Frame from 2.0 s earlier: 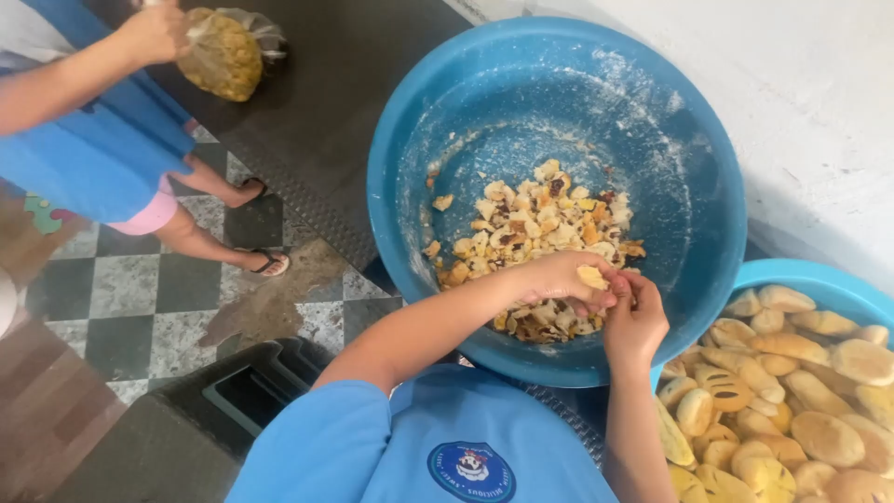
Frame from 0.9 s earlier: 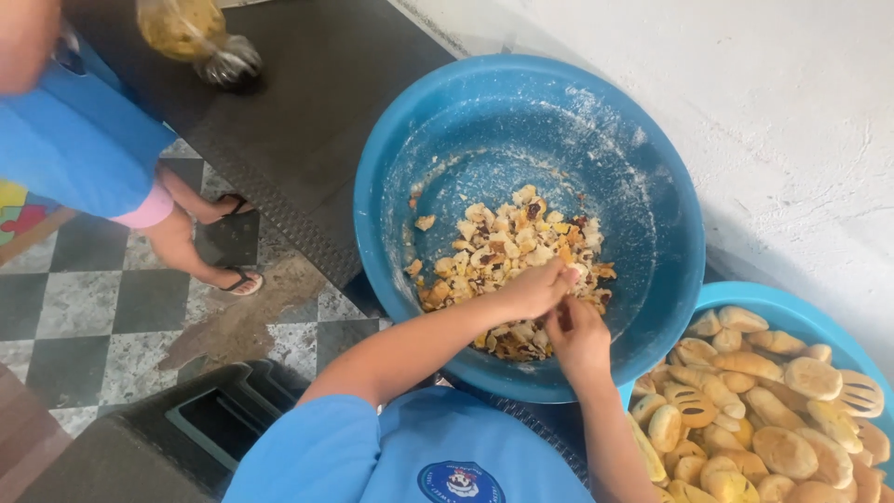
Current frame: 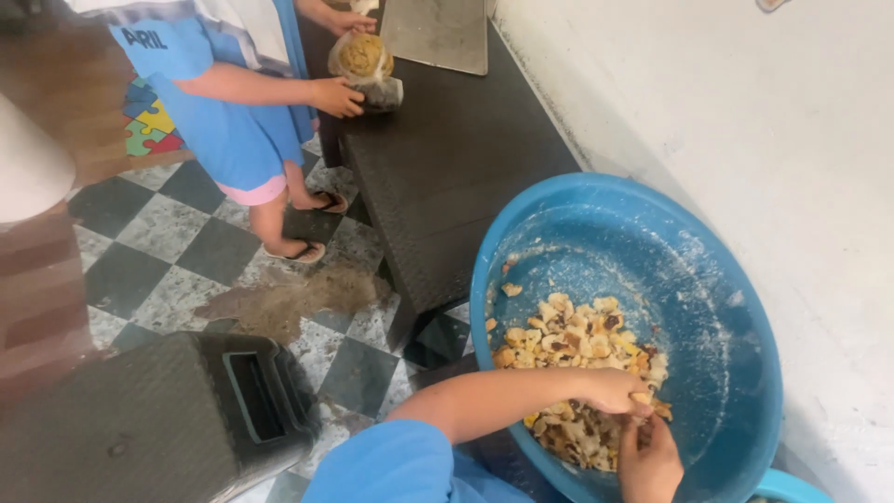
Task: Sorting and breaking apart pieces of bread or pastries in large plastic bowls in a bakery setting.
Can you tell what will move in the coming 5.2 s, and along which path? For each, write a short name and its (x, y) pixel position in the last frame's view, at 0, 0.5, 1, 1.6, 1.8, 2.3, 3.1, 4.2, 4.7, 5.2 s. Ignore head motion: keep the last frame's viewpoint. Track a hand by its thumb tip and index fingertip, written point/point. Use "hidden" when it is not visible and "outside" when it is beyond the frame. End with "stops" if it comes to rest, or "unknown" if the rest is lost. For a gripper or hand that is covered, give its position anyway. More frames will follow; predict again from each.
small pale bread piece: (641, 400) (649, 418) (633, 423) (639, 429) (644, 430) hidden hidden hidden hidden hidden
round yellow scored pastry: hidden hidden hidden hidden hidden hidden outside (660, 406) (624, 416) (639, 401)
left hand: (655, 413)/(649, 395) (659, 426)/(650, 435) (644, 418)/(630, 426) (637, 424)/(632, 428) (632, 427)/(648, 433) (595, 397)/(604, 388) outside/(746, 491) (679, 396)/(673, 389) (660, 393)/(646, 419) (661, 367)/(644, 390)
right hand: (631, 418)/(646, 415) (667, 457)/(661, 436) (639, 434)/(636, 426) (639, 432)/(631, 423) (659, 449)/(653, 430) outside/(755, 494) outside/(777, 489) (672, 400)/(663, 393) (659, 413)/(643, 407) (628, 397)/(634, 390)

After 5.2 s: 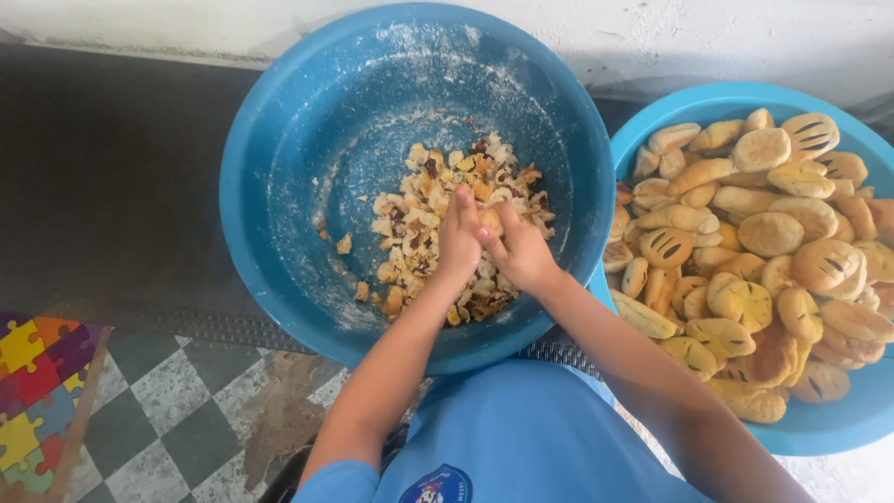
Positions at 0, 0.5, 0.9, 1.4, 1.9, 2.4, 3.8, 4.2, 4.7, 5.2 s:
round yellow scored pastry: (487, 222) (515, 215) (494, 220) (490, 222) (466, 208) (497, 217) (480, 216) (491, 219) (496, 213) (463, 198)
left hand: (465, 186)/(483, 207) (527, 223)/(508, 211) (490, 198)/(486, 193) (499, 190)/(491, 206) (465, 173)/(460, 189) (515, 205)/(498, 213) (480, 187)/(485, 193) (493, 194)/(493, 205) (515, 213)/(505, 206) (469, 197)/(468, 187)
right hand: (476, 231)/(482, 213) (534, 202)/(521, 212) (506, 201)/(488, 190) (494, 242)/(495, 239) (488, 245)/(476, 190) (514, 224)/(504, 238) (479, 242)/(487, 193) (486, 236)/(491, 213) (516, 214)/(507, 222) (515, 214)/(509, 189)

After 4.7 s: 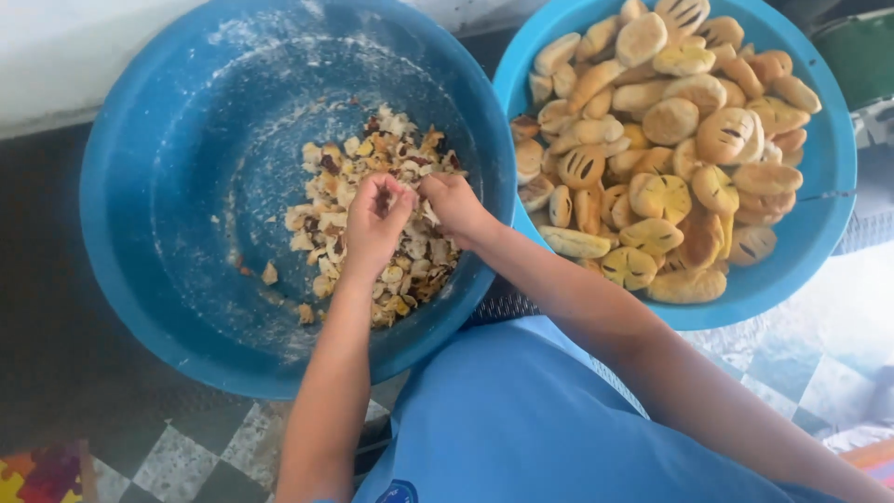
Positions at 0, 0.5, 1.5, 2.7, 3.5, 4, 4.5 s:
round yellow scored pastry: (401, 196) (358, 194) hidden hidden hidden hidden hidden
pale soft bread roll: hidden hidden (446, 181) (400, 213) (371, 204) (383, 223) (384, 215)
left hand: (414, 191)/(402, 188) (363, 191)/(359, 180) (475, 215)/(401, 136) (416, 243)/(395, 224) (361, 194)/(359, 201) (389, 213)/(386, 216) (409, 224)/(384, 207)
right hand: (426, 188)/(420, 200) (415, 192)/(398, 169) (462, 175)/(445, 144) (397, 177)/(396, 193) (373, 219)/(370, 183) (398, 190)/(385, 184) (403, 208)/(388, 198)

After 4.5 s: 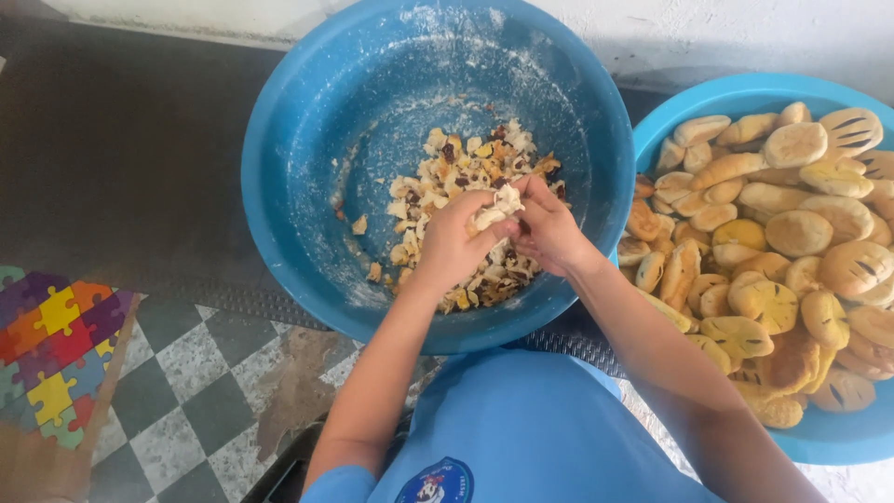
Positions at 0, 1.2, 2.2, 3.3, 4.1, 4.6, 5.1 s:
pale soft bread roll: (497, 208) (478, 223) (490, 204) (462, 208) (469, 221) (463, 199) (476, 213)
left hand: (520, 223)/(501, 200) (476, 178)/(479, 197) (519, 210)/(498, 186) (458, 180)/(450, 213) (457, 189)/(476, 210) (483, 199)/(475, 190) (480, 202)/(476, 208)
right hand: (514, 208)/(504, 195) (514, 167)/(508, 169) (511, 177)/(502, 193) (470, 183)/(473, 187) (466, 233)/(466, 223) (507, 205)/(489, 198) (479, 235)/(479, 217)

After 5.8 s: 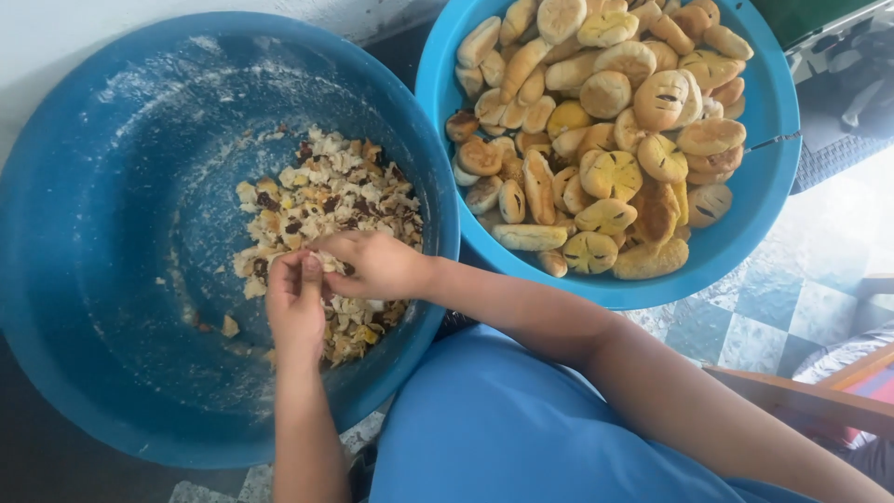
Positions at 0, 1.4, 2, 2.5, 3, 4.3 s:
three-lobed golden bread roll: hidden hidden hidden hidden (307, 262) (343, 270)
left hand: (308, 258)/(311, 258) (335, 261)/(331, 257) (333, 262)/(333, 257) (328, 258)/(333, 282) (320, 261)/(316, 218) (361, 272)/(336, 239)
right hand: (325, 277)/(304, 249) (519, 110)/(532, 80) (500, 112)/(540, 61) (514, 106)/(526, 92) (440, 187)/(426, 152) (519, 196)/(521, 157)

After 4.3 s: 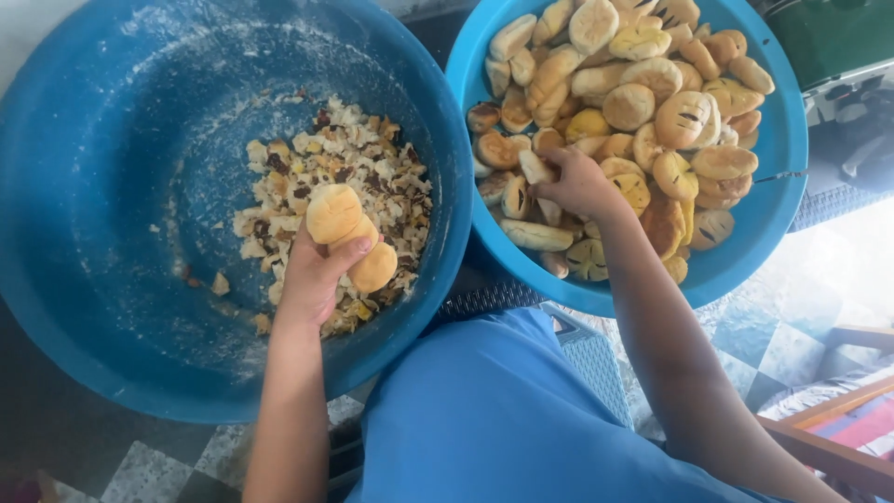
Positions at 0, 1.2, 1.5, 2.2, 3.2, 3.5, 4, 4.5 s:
three-lobed golden bread roll: (351, 236) (236, 262) (233, 267) (233, 271) (244, 274) (249, 269) (371, 240) (311, 277)
long pale bread roll: (536, 235) (261, 240) (257, 243) (256, 244) (265, 248) (274, 245) (360, 198) (313, 245)
oblong golden bread roll: hidden (585, 102) (529, 73) stops
pair of long bread rolls: hidden hidden hidden hidden hidden hidden (418, 180) (352, 222)
left hand: (370, 241)/(348, 205) (228, 252)/(235, 225) (227, 256)/(231, 230) (230, 260)/(226, 237) (241, 262)/(236, 237) (244, 250)/(242, 229) (368, 219)/(375, 173) (302, 272)/(321, 209)
right hand: (531, 192)/(537, 154) (615, 128)/(609, 99) (548, 186)/(553, 183) (522, 236)/(541, 205) (539, 239)/(530, 192) (554, 224)/(540, 189) (424, 204)/(430, 144) (374, 220)/(363, 197)

